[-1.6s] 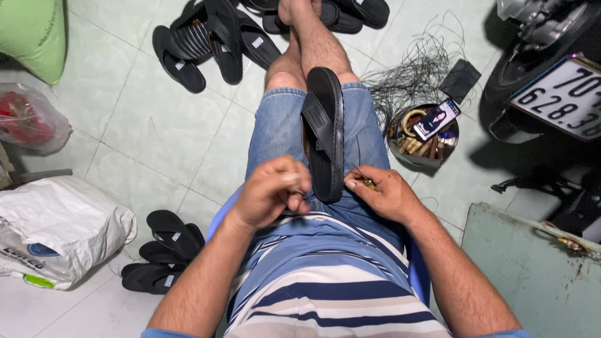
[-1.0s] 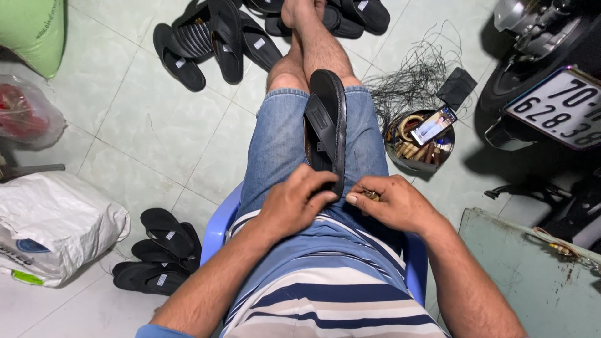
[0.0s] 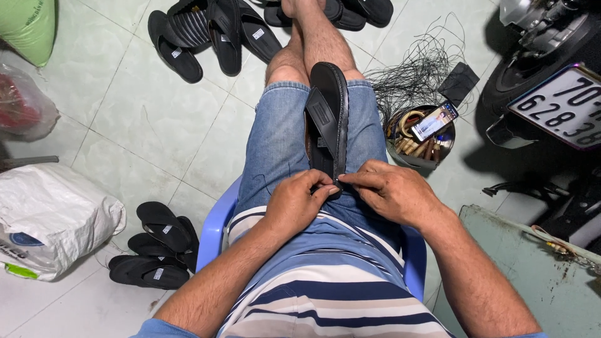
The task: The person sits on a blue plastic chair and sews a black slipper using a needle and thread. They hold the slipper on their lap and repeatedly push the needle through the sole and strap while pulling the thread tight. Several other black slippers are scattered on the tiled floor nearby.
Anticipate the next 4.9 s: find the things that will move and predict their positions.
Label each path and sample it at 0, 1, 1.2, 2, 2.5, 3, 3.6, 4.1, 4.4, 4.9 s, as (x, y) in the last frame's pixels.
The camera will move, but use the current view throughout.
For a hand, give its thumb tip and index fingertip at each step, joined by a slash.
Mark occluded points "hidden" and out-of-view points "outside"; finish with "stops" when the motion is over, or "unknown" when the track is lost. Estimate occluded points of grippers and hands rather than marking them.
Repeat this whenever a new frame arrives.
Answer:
sewing awl with brass collar: (342, 181) (343, 180) (347, 182) (377, 178) (361, 192) (344, 180) (368, 182) (372, 182) (367, 181) (352, 170)
black sewing thread: (265, 188) (329, 181) (340, 183) (351, 177) (339, 184) (324, 178) (346, 179) (350, 180) (346, 179) (339, 179)
left hand: (335, 187)/(331, 182) (315, 195)/(317, 194) (338, 184)/(344, 179) (333, 188)/(339, 167) (328, 197)/(330, 169) (322, 176)/(321, 168) (319, 192)/(322, 193) (333, 192)/(322, 182) (322, 174)/(328, 165) (252, 144)/(263, 139)
right hand: (358, 188)/(342, 179) (353, 189)/(343, 180) (353, 190)/(344, 181) (354, 182)/(354, 174) (339, 199)/(341, 195) (331, 180)/(327, 176) (352, 182)/(353, 176) (351, 184)/(348, 178) (347, 182)/(344, 178) (357, 179)/(346, 168)

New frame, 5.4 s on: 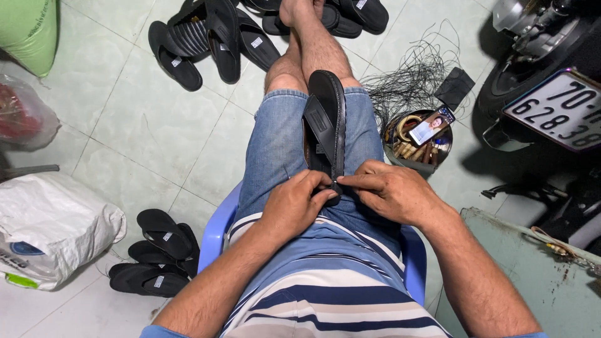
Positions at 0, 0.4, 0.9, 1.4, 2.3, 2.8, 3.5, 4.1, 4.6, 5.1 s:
black flip-flop slipper: (325, 135) (326, 131) (330, 135) (344, 137) (333, 144) (328, 137) (331, 140) stops
sewing awl with brass collar: (340, 182) (344, 181) (343, 184) (354, 193) (368, 205) (335, 199) (368, 189) (375, 184) stops
black sewing thread: (330, 186) (331, 188) (326, 191) (342, 189) (345, 206) (319, 198) (352, 187) (355, 180) (361, 175) (361, 180)
left hand: (334, 195)/(330, 182) (338, 188)/(339, 185) (314, 203)/(312, 200) (337, 195)/(336, 180) (332, 214)/(331, 180) (321, 200)/(317, 172) (328, 201)/(331, 182) (326, 198)/(327, 191) (330, 209)/(334, 212) (322, 184)/(310, 199)
right hand: (357, 191)/(340, 181) (358, 194)/(344, 183) (355, 195)/(344, 186) (367, 203)/(356, 193) (349, 212)/(349, 205) (332, 202)/(328, 195) (353, 189)/(351, 179) (357, 185)/(358, 182) (357, 183)/(358, 181) (355, 188)/(354, 183)

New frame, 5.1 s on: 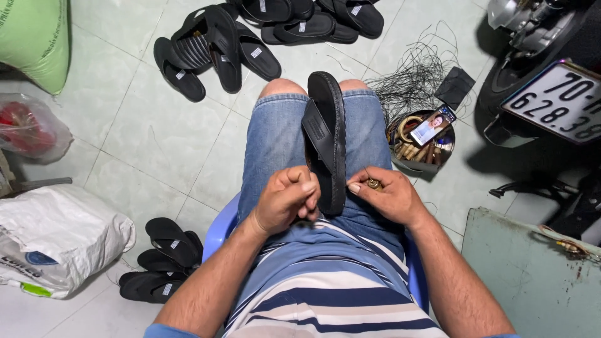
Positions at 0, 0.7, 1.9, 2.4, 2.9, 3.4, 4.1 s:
sewing awl with brass collar: (373, 184) (372, 192) (342, 189) (346, 187) (349, 190) (345, 186) (361, 197)
black sewing thread: (355, 178) (353, 184) (332, 193) (338, 190) (340, 189) (336, 182) (342, 193)
left hand: (315, 183)/(304, 198) (322, 191)/(327, 185) (336, 195)/(335, 191) (340, 193)/(341, 190) (335, 196)/(339, 193) (332, 194)/(342, 177) (307, 188)/(307, 182)
right hand: (350, 187)/(349, 182) (351, 196)/(349, 190) (357, 202)/(345, 192) (355, 193)/(347, 186) (354, 196)/(345, 188) (356, 199)/(346, 188) (343, 204)/(344, 200)

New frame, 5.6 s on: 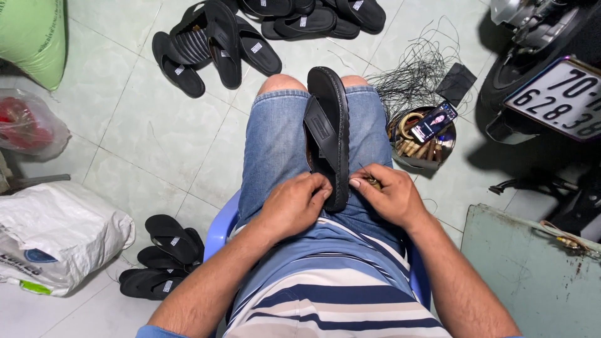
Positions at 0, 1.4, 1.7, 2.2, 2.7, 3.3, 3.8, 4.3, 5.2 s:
sewing awl with brass collar: (371, 181) (378, 182) (373, 182) (346, 182) (342, 184) (344, 181) (343, 180) (344, 180) (362, 187)
black sewing thread: (351, 178) (353, 182) (350, 181) hidden hidden (336, 186) (332, 187) (336, 178) hidden
left hand: (328, 194)/(329, 192) (327, 187)/(331, 176) (325, 180)/(321, 183) (321, 183)/(327, 179) (336, 198)/(334, 182) (340, 188)/(339, 184) (327, 195)/(326, 195) (325, 182)/(336, 175) (333, 195)/(329, 170)
right hand: (352, 181)/(352, 177) (355, 183)/(351, 178) (352, 185)/(349, 181) (348, 187)/(337, 178) (362, 193)/(346, 185) (361, 196)/(347, 184) (355, 190)/(347, 180) (355, 189)/(347, 184) (358, 194)/(357, 157)

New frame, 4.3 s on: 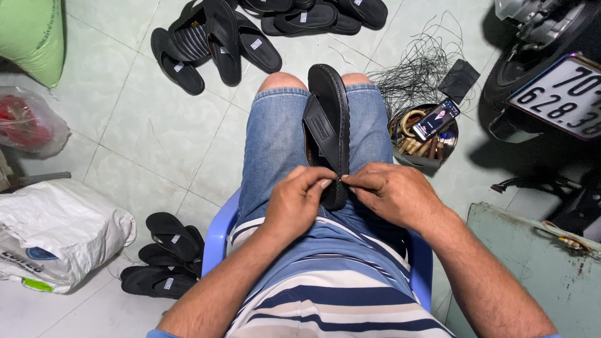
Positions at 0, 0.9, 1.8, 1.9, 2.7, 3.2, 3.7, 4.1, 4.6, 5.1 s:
black flip-flop slipper: (327, 135) (321, 137) (308, 148) (308, 149) (293, 137) (291, 137) (292, 139) (288, 138) (286, 134) (283, 131)
sewing awl with brass collar: (344, 180) (362, 187) (375, 195) (367, 197) (304, 179) (295, 185) (302, 180) (294, 177) (299, 175) (295, 167)
left hand: (324, 183)/(335, 176) (332, 196)/(328, 170) (286, 181)/(283, 169) (323, 210)/(308, 175) (291, 205)/(280, 177) (290, 203)/(281, 180) (290, 203)/(282, 178) (287, 205)/(280, 183) (289, 200)/(281, 179) (281, 195)/(273, 172)
right hand: (354, 189)/(347, 184) (358, 195)/(357, 158) (362, 197)/(359, 180) (357, 202)/(352, 185) (312, 188)/(303, 176) (305, 193)/(296, 183) (316, 189)/(304, 179) (312, 182)/(295, 175) (304, 179)/(293, 174) (296, 173)/(289, 168)

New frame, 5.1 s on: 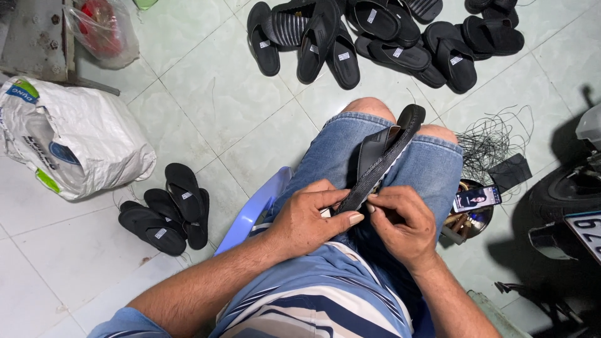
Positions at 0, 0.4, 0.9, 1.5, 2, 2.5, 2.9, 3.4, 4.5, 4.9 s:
black flip-flop slipper: (381, 161) (381, 160) (382, 170) (392, 177) (384, 173) (384, 173) (386, 176) (388, 171) (381, 168) (395, 169)
sewing awl with brass collar: (375, 198) (372, 199) (379, 218) (377, 220) (364, 206) (365, 211) (371, 220) (412, 238) (394, 227) (522, 239)
left hand: (357, 220)/(355, 195) (354, 218)/(354, 192) (351, 230)/(355, 204) (320, 226)/(321, 226) (337, 194)/(344, 188) (337, 208)/(347, 197) (352, 217)/(361, 207) (371, 234)/(361, 195) (364, 220)/(360, 197) (380, 230)/(362, 209)
right hand: (372, 203)/(369, 196) (367, 200)/(367, 195) (364, 215)/(370, 208) (375, 227)/(375, 214) (367, 217)/(364, 208) (365, 221)/(365, 212) (384, 244)/(374, 219) (408, 256)/(399, 220) (387, 215)/(386, 204) (517, 226)/(514, 221)

